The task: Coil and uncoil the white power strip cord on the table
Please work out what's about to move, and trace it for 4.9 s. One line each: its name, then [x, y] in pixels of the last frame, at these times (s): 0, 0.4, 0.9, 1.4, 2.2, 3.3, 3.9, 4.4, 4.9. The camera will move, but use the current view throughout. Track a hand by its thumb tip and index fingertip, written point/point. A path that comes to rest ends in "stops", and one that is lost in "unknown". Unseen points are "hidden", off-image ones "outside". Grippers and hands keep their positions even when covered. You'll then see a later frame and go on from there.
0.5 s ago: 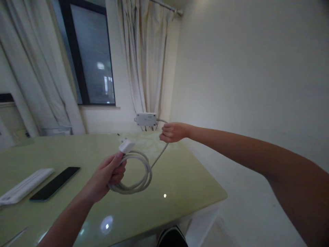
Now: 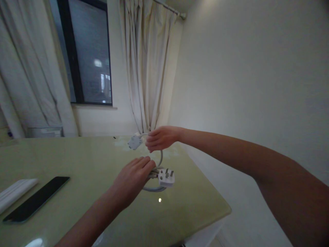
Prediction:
white power strip with cord: [154, 168] [158, 176] [152, 162] [146, 156] [157, 154] [158, 153] [153, 158] [144, 169] [147, 160]
left hand: [148, 171]/[151, 174] [156, 157]/[166, 151] [147, 152]/[149, 152] [147, 142]/[145, 146] [155, 148]/[153, 146] [140, 177]/[138, 185] [139, 174]/[138, 167] [133, 176]/[134, 170] [122, 173]/[125, 165]
right hand: [150, 152]/[151, 148] [148, 156]/[145, 155] [156, 145]/[151, 154] [151, 139]/[152, 142] unknown

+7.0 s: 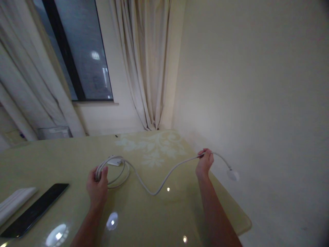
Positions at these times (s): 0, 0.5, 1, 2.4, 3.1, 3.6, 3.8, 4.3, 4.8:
white power strip with cord: [139, 175] [148, 171] [153, 183] [135, 163] [150, 150] [154, 140] [152, 140] [164, 152] [163, 139]
left hand: [105, 168]/[101, 169] [109, 167]/[112, 166] [99, 167]/[104, 173] [101, 118]/[101, 114] [152, 132]/[155, 126] [129, 159]/[133, 158] [123, 160]/[129, 159] [110, 184]/[116, 187] [114, 163]/[115, 165]
right hand: [209, 148]/[204, 151] [221, 125]/[214, 133] [245, 116]/[235, 124] [165, 132]/[161, 130] [150, 114]/[147, 121] [172, 102]/[171, 115] [194, 87]/[187, 102] [217, 88]/[212, 101] [210, 100]/[203, 112]

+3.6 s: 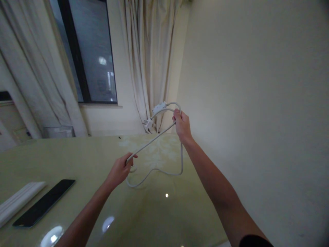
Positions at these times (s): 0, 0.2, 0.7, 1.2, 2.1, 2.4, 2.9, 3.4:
white power strip with cord: [158, 141] [157, 141] [167, 152] [166, 140] [138, 154] [138, 154] [142, 161] [152, 164]
left hand: [134, 159]/[137, 158] [128, 159]/[133, 158] [116, 181]/[121, 184] [118, 163]/[118, 165] [149, 144]/[153, 144] [144, 141]/[147, 146] [147, 149]/[151, 144] [159, 160]/[155, 153]
right hand: [176, 107]/[174, 119] [195, 95]/[189, 107] [217, 96]/[211, 107] [210, 107]/[204, 117] [149, 143]/[145, 147] [149, 144]/[143, 146] [156, 138]/[153, 142] [157, 138]/[155, 142]

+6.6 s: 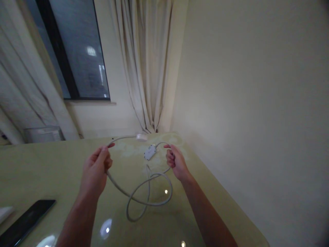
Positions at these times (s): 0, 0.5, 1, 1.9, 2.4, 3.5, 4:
white power strip with cord: [147, 183] [158, 159] [153, 172] [146, 166] [141, 165] [140, 185] [149, 178]
right hand: [170, 144]/[165, 148] [223, 128]/[220, 132] [196, 125]/[191, 127] [153, 145]/[152, 162] [153, 145]/[143, 151] [132, 171]/[139, 166] [165, 156]/[152, 154]

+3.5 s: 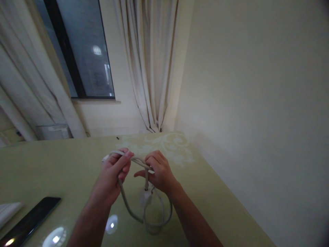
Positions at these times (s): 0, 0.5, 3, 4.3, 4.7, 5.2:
white power strip with cord: [144, 189] [153, 181] [154, 155] [142, 160] [137, 164] [133, 162]
left hand: [134, 152]/[128, 154] [109, 150]/[107, 156] [92, 133]/[104, 142] [141, 156]/[139, 157] [134, 155]/[130, 158] [131, 155]/[128, 163]
right hand: [135, 172]/[143, 167] [171, 159]/[157, 156] unknown

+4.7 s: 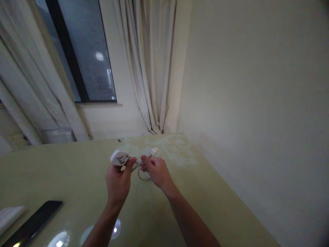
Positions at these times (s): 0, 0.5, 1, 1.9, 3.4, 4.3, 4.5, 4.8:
white power strip with cord: [138, 166] [134, 165] [131, 167] [128, 189] [129, 201] [166, 175] [164, 186] [159, 190]
left hand: [135, 157]/[131, 161] [132, 157]/[129, 166] [128, 157]/[123, 164] [118, 149]/[119, 157] [100, 154]/[97, 158] [110, 150]/[107, 158] [125, 156]/[119, 161] [128, 159]/[130, 156]
right hand: [142, 155]/[142, 170] [139, 159]/[144, 147] [139, 174]/[134, 155] [128, 188]/[131, 182] [139, 208]/[133, 201] [209, 156]/[203, 161] [194, 161]/[187, 161] [182, 162]/[177, 158]

